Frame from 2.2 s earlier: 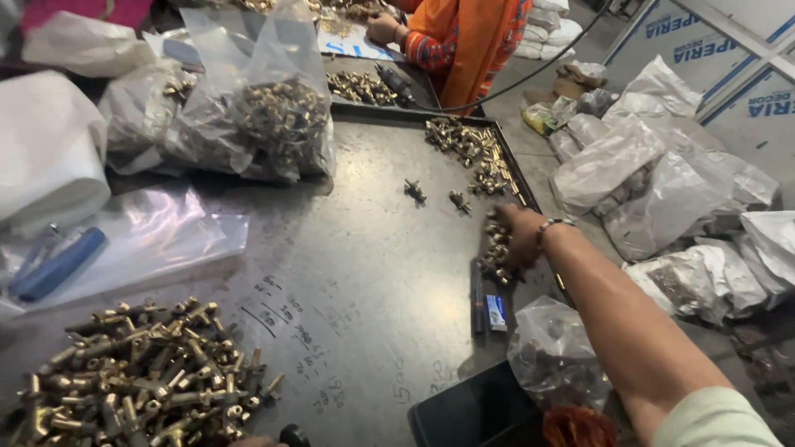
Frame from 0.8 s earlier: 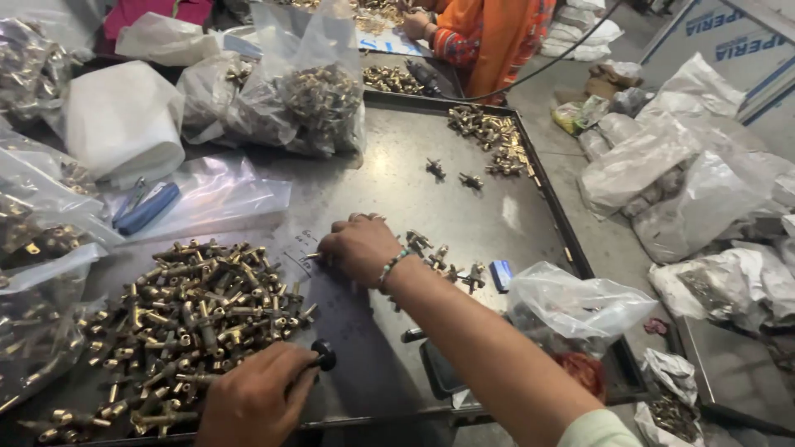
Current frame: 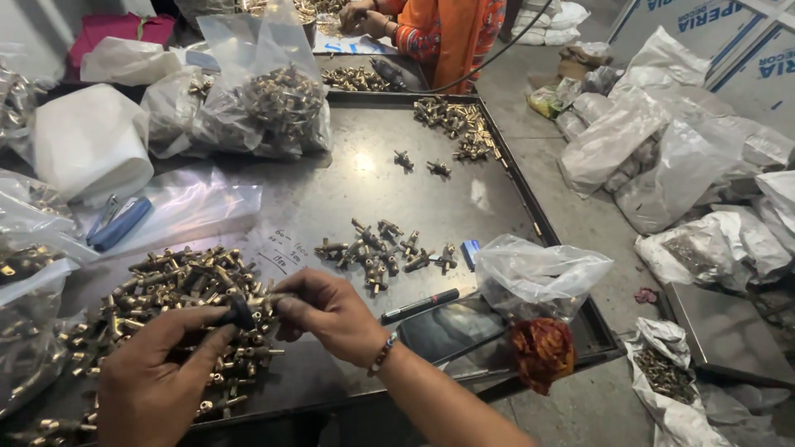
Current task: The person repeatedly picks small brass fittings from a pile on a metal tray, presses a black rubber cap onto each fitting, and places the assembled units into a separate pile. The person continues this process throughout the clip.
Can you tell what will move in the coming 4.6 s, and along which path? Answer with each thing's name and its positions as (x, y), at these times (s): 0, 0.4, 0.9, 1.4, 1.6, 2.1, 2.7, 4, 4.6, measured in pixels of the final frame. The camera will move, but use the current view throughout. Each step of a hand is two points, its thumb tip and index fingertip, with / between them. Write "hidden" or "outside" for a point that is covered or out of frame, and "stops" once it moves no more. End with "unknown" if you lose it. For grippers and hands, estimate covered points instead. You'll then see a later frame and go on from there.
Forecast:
black round knob cap: (240, 312) (248, 339) (259, 343) (210, 332) (235, 328) (254, 306) (252, 318) (244, 357) (259, 358)
brass valve fitting: (266, 304) (267, 327) (280, 339) (274, 308) (274, 308) hidden hidden hidden hidden
brass valve fitting: (333, 251) (333, 251) (333, 251) (326, 243) (314, 241) (278, 303) (272, 310) (256, 343) (280, 349)
left hand: (225, 333)/(216, 312) (224, 348)/(228, 332) (239, 362)/(235, 341) (196, 353)/(184, 335) (220, 347)/(210, 327) (238, 325)/(232, 300) (232, 330)/(239, 317) (232, 371)/(239, 364) (236, 383)/(236, 361)
right hand: (286, 301)/(277, 296) (278, 335)/(269, 324) (291, 324)/(288, 333) (336, 249)/(335, 233) (324, 252)/(327, 245) (293, 304)/(285, 293) (278, 319)/(275, 303) (270, 356)/(265, 340) (290, 339)/(289, 350)

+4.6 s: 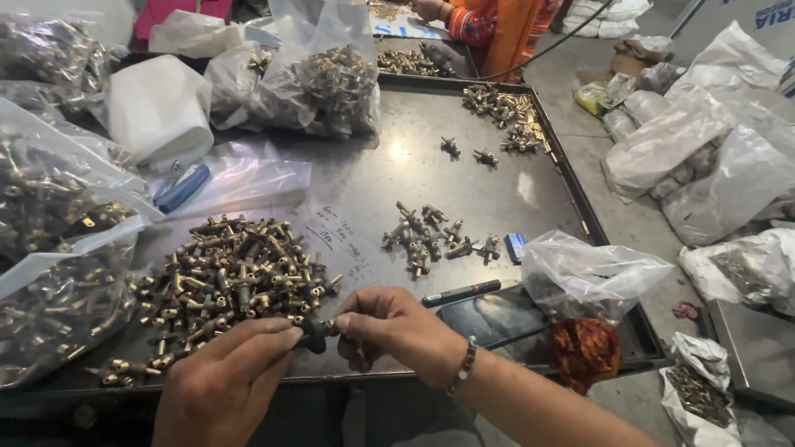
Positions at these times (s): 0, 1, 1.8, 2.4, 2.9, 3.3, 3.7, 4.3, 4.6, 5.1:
black round knob cap: (313, 334) (309, 307) (332, 294) (337, 321) (322, 317) (233, 284) (321, 301) (324, 307) (320, 310) (325, 332)
brass valve fitting: hidden (394, 253) (378, 271) (351, 319) (343, 315) (330, 295) (330, 295) hidden hidden hidden
brass valve fitting: hidden (367, 265) (367, 265) (367, 265) (367, 265) (361, 266) (363, 266) (344, 303) (339, 303) (340, 329)
left hand: (291, 356)/(293, 335) (296, 322)/(289, 308) (318, 313)/(314, 293) (324, 325)/(327, 318) (311, 339)/(306, 315) (215, 299)/(204, 283) (302, 314)/(296, 296) (306, 318)/(305, 297) (301, 320)/(306, 312) (307, 340)/(313, 329)
right hand: (341, 319)/(338, 330) (392, 254)/(393, 244) (384, 282)/(381, 270) (363, 326)/(353, 310) (355, 312)/(353, 316) (355, 265)/(352, 230) (374, 265)/(371, 264) (354, 319)/(358, 303) (355, 305)/(354, 295) (348, 341)/(349, 329)

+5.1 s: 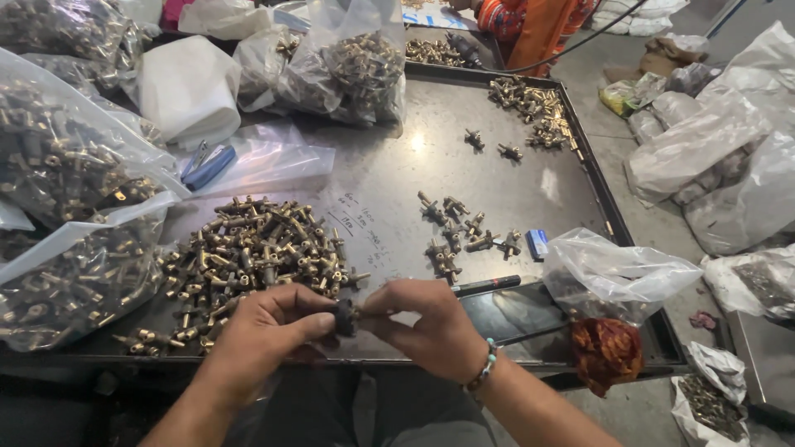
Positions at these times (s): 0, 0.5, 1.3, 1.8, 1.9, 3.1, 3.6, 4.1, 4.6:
black round knob cap: (343, 318) (335, 310) (305, 287) (353, 271) (357, 275) (354, 274) (362, 291) (398, 296) (383, 276)
brass valve fitting: (359, 314) (354, 311) (354, 243) (354, 243) (354, 243) (354, 243) (354, 243) hidden hidden
brass valve fitting: (430, 209) (430, 209) (425, 212) (382, 268) (380, 273) (409, 256) hidden hidden hidden
brass valve fitting: hidden hidden hidden hidden hidden hidden (430, 251) (416, 240) (406, 271)
left hand: (326, 324)/(331, 314) (317, 327)/(315, 306) (290, 301)/(283, 281) (337, 289)/(334, 269) (342, 289)/(340, 267) (346, 293)/(342, 275) (348, 304)/(343, 286) (389, 308)/(385, 292) (372, 287)/(367, 274)
right hand: (367, 326)/(368, 315) (360, 297)/(356, 304) (432, 219)/(438, 214) (395, 267)/(388, 267) (396, 267)/(388, 274) (399, 252)/(396, 271) (430, 263)/(435, 249) (421, 241)/(420, 239) (413, 264)/(407, 264)

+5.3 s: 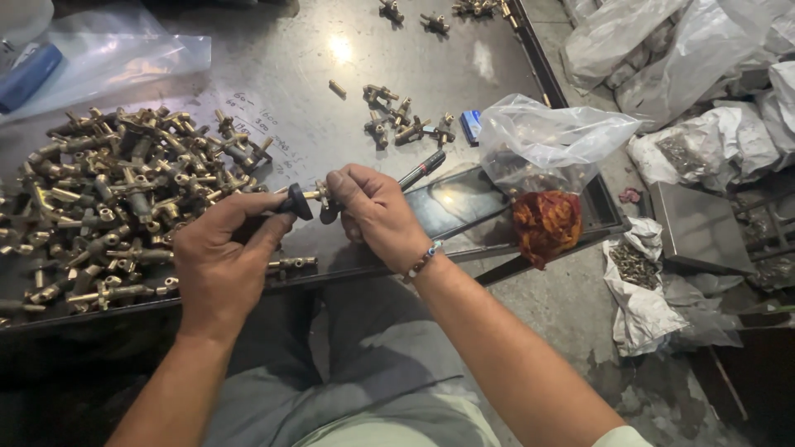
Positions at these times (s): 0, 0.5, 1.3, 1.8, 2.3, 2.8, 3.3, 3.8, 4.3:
black round knob cap: (298, 202) (305, 207) (302, 209) (307, 212) (315, 217) (311, 216) (300, 205) (302, 204) (308, 213)
black marker pen: (419, 173) (419, 173) (419, 173) (385, 190) (361, 202) (425, 182) stops
brass valve fitting: (324, 199) (321, 204) (267, 152) hidden hidden hidden hidden hidden hidden
brass valve fitting: (376, 132) (376, 132) (376, 132) (376, 132) (376, 132) (365, 148) (336, 209) (329, 198) (322, 215)
left hand: (287, 217)/(283, 197) (289, 217)/(281, 197) (291, 223)/(275, 209) (296, 230)/(280, 216) (306, 230)/(292, 216) (305, 233)/(292, 220) (292, 219)/(280, 205) (294, 220)/(284, 201) (293, 223)/(290, 206)
right hand: (334, 175)/(333, 201) (322, 193)/(322, 205) (298, 153)/(301, 119) (376, 204)/(378, 178) (368, 208)/(368, 191) (373, 155)/(384, 146) (352, 196)/(351, 189) (343, 194)/(332, 200) (330, 215)/(321, 204)

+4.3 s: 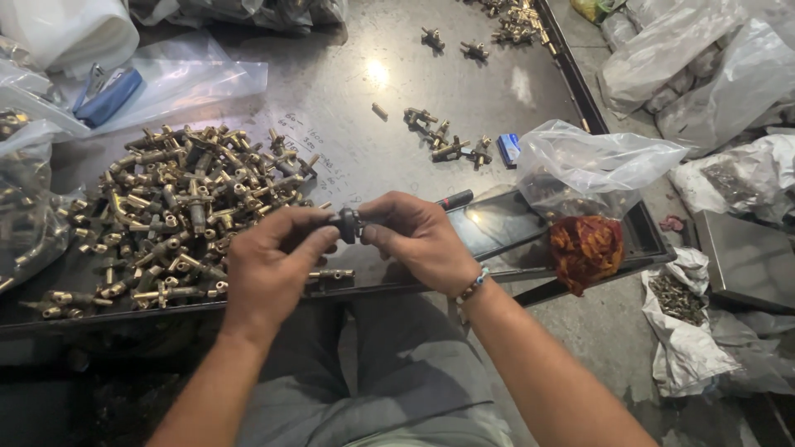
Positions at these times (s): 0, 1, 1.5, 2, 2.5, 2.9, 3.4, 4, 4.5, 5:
brass valve fitting: (419, 120) (419, 120) (412, 118) (377, 206) (377, 213) (381, 223) (369, 220) (365, 229) (369, 232) (325, 154)
right hand: (366, 229)/(358, 218) (365, 149)/(365, 124) (411, 116)/(415, 95) (384, 207)/(379, 201) (377, 227)/(375, 205) (381, 207)/(386, 194) (377, 216)/(378, 226) (370, 234)/(370, 230) (377, 223)/(373, 231) (359, 187)/(357, 152)

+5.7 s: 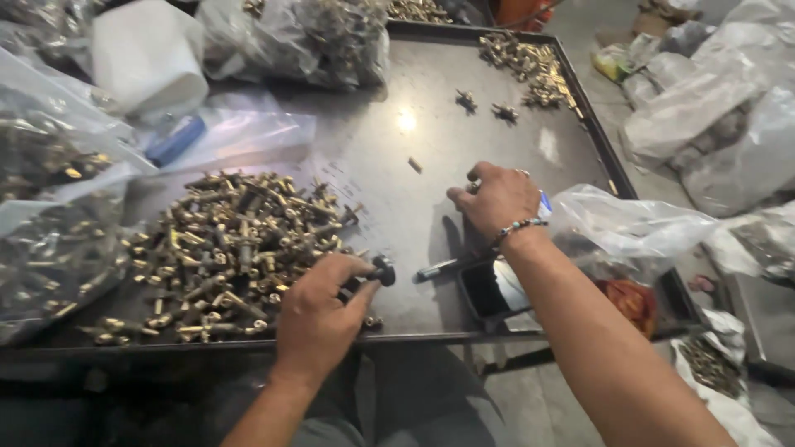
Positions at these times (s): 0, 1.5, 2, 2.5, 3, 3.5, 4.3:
black round knob cap: (384, 271) (384, 271) (384, 273) (376, 273) (384, 276) (365, 282) (384, 283)
brass valve fitting: (473, 187) (407, 263) (407, 264) (406, 271) (404, 274) (382, 285) (400, 286)
left hand: (373, 282)/(363, 269) (371, 285)/(368, 267) (372, 286)/(367, 267) (363, 275)/(367, 271) (370, 290)/(370, 273) (352, 276)/(360, 271) (368, 295)/(364, 277)
right hand: (450, 194)/(472, 182) (410, 269)/(410, 255) (414, 266)/(413, 254) (406, 279)/(404, 264) (403, 274)/(402, 274) (387, 301)/(389, 285) (406, 279)/(405, 280)

